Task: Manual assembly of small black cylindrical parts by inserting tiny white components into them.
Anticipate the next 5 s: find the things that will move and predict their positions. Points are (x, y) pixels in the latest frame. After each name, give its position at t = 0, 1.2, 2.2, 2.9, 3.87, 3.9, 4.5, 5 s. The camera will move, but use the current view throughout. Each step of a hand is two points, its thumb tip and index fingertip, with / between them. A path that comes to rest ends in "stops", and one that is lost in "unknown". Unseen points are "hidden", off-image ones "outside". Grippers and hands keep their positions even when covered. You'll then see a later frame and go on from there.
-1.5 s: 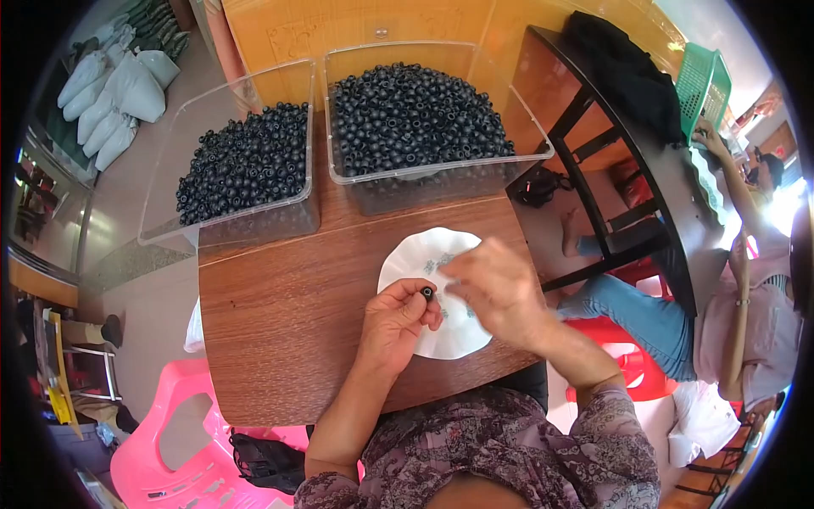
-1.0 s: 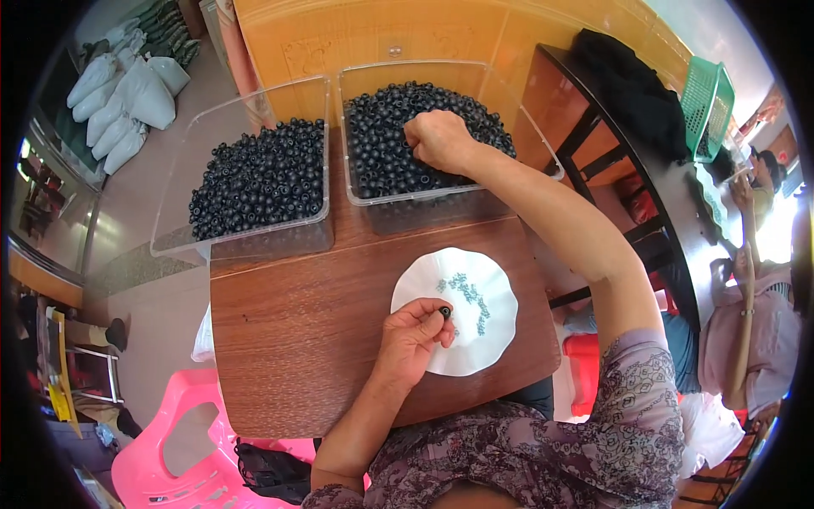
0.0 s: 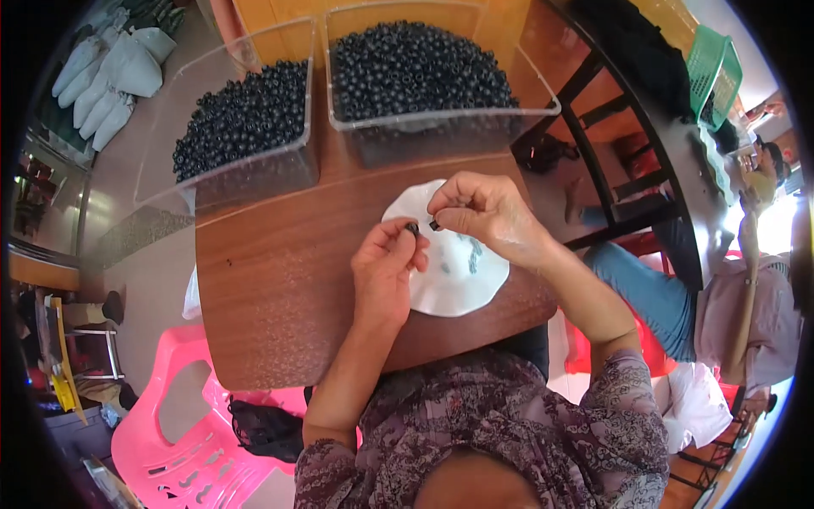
black cylindrical shell: (412, 229) (443, 272) (453, 285) (460, 285) (455, 280) (455, 281) (456, 271) (431, 288)
small black insert cap: (435, 225) (463, 270) (461, 285) (467, 284) hidden hidden hidden hidden
left hand: (410, 233)/(416, 224) (438, 276)/(442, 264) (451, 288)/(451, 276) (456, 288)/(458, 278) (443, 279)/(449, 273) (444, 279)/(449, 274) (437, 275)/(450, 269) (422, 289)/(425, 280)
right hand: (439, 215)/(435, 208) (468, 277)/(463, 261) (469, 289)/(465, 279) (473, 288)/(470, 277) (463, 285)/(464, 269) (462, 286)/(462, 270) (456, 282)/(461, 261) (454, 294)/(455, 265)

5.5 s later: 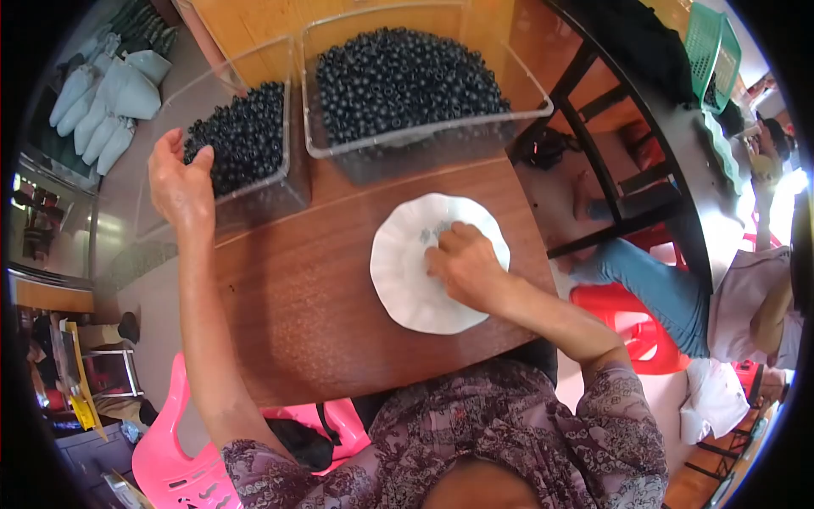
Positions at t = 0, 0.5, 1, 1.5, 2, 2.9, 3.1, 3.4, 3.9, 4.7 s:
black cylindrical shell: hidden hidden hidden (385, 227) (417, 278) (443, 297) (446, 300) (442, 295) (439, 293) (392, 267)
tiny pale spring: hidden hidden hidden hidden (438, 265) (449, 280) (451, 284) (454, 289) (431, 280) (393, 267)
left hand: (202, 148)/(182, 132) (388, 111)/(384, 103) (376, 99)/(371, 94) (378, 235)/(384, 215) (413, 281)/(420, 265) (443, 306)/(442, 287) (446, 309)/(444, 291) (435, 302)/(443, 286) (433, 296)/(441, 283) (386, 271)/(393, 261)
right hand: (437, 270)/(441, 264) (447, 264)/(442, 258) (433, 267)/(437, 264) (428, 271)/(432, 268) (444, 271)/(446, 264) (444, 310)/(453, 294) (447, 312)/(457, 294) (460, 291)/(462, 281) (458, 307)/(448, 294) (450, 248)/(440, 240)

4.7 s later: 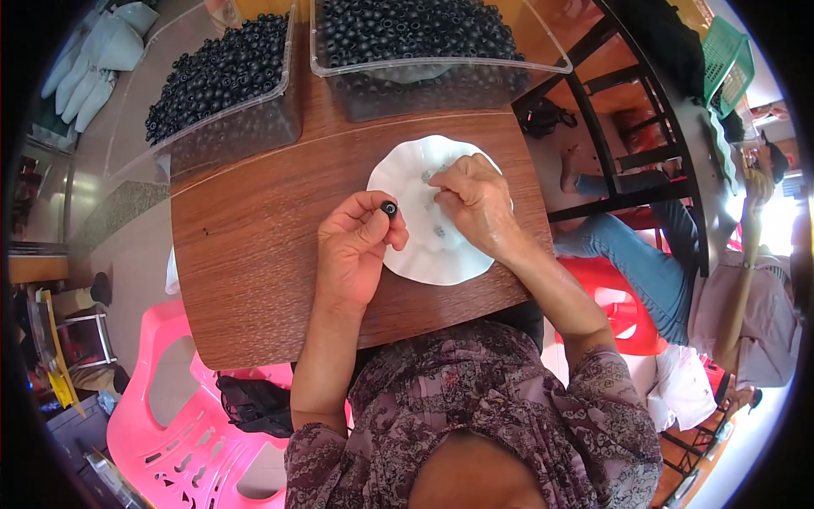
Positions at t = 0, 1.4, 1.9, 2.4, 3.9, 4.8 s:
black cylindrical shell: (388, 209) (395, 214) (394, 213) (396, 214) (443, 255) (450, 254)
left hand: (382, 212)/(388, 203) (388, 218)/(394, 209) (388, 218)/(394, 208) (388, 216)/(396, 207) (434, 259)/(440, 245) (446, 258)/(450, 245)
right hand: (447, 196)/(437, 186) (435, 24)/(423, 27) (403, 31)/(402, 29) (395, 30)/(391, 27) (464, 261)/(461, 247) (465, 262)/(461, 246)

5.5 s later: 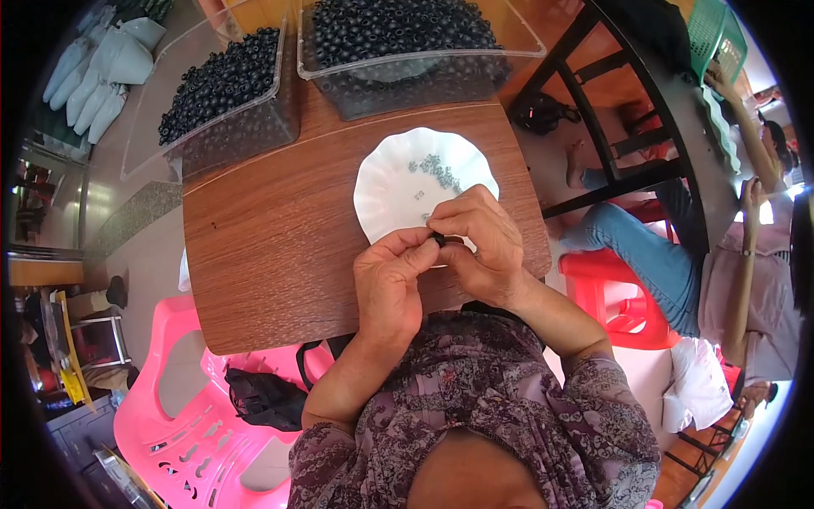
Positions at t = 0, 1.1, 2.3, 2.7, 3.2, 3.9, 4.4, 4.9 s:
black cylindrical shell: (439, 238) (427, 226) (434, 226) (434, 230) (381, 215) hidden hidden hidden
left hand: (429, 240)/(433, 231) (426, 231)/(428, 215) (416, 228)/(416, 207) (412, 232)/(413, 209) (378, 223)/(369, 203) (210, 81)/(202, 60) (385, 44)/(384, 37) (379, 42)/(382, 35)
right hand: (442, 244)/(441, 225) (434, 237)/(430, 209) (429, 238)/(439, 211) (426, 244)/(437, 216) (444, 229)/(445, 192) (431, 202)/(426, 197) (441, 195)/(440, 186) (455, 202)/(456, 190)

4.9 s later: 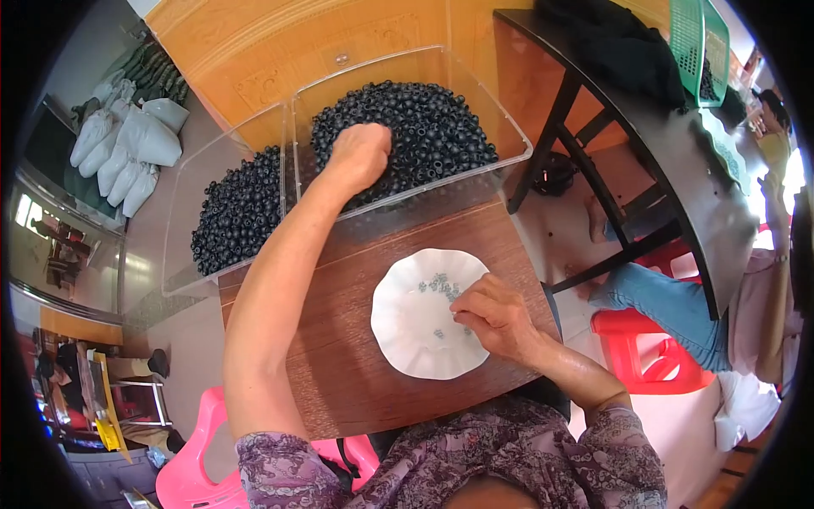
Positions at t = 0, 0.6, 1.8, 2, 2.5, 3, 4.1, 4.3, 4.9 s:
black cylindrical shell: hidden (387, 314) (415, 318) (420, 318) (417, 311) (421, 311) (410, 308) (413, 310) (436, 350)
tiny pale spring: hidden (433, 318) (423, 317) (421, 317) (417, 310) (421, 310) (411, 308) (413, 309) (437, 350)
small black insert cap: hidden hidden hidden hidden hidden hidden (405, 240) (430, 295) (448, 338)
left hand: (378, 160)/(379, 151) (382, 317)/(387, 299) (415, 327)/(423, 314) (412, 320)/(422, 307) (410, 319)/(420, 304) (413, 316)/(423, 306) (404, 314)/(413, 302) (408, 315)/(415, 304) (427, 356)/(436, 343)
right hand: (462, 318)/(461, 309) (442, 325)/(440, 315) (440, 344)/(421, 326) (438, 326)/(424, 308) (398, 145)/(388, 142) (392, 156)/(386, 156) (408, 228)/(395, 222) (435, 289)/(427, 286) (455, 343)/(449, 331)

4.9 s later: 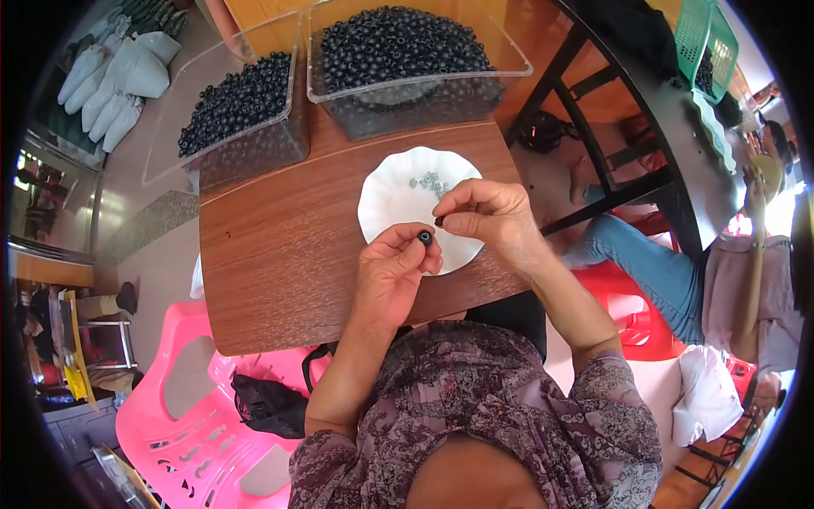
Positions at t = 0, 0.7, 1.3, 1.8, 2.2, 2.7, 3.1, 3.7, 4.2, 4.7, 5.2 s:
black cylindrical shell: (425, 237) (445, 246) (446, 254) (444, 258) (440, 257) (450, 261) (444, 256) (358, 203) (276, 153) hidden hidden
small black insert cap: (440, 221) (452, 243) (453, 251) hidden hidden hidden hidden hidden hidden hidden hidden
left hand: (416, 241)/(426, 230) (445, 256)/(445, 240) (445, 261)/(445, 247) (443, 263)/(442, 249) (437, 260)/(440, 250) (440, 265)/(444, 253) (428, 256)/(439, 247) (436, 262)/(438, 253) (277, 160)/(265, 147) (188, 89)/(153, 80) (386, 226)/(393, 206)
right hand: (447, 227)/(442, 213) (458, 244)/(457, 234) (461, 252)/(455, 243) (455, 257)/(451, 250) (450, 270)/(449, 246) (454, 268)/(457, 249) (443, 261)/(450, 246) (444, 261)/(441, 251) (458, 226)/(454, 198) (436, 239)/(429, 223) (436, 234)/(431, 214)

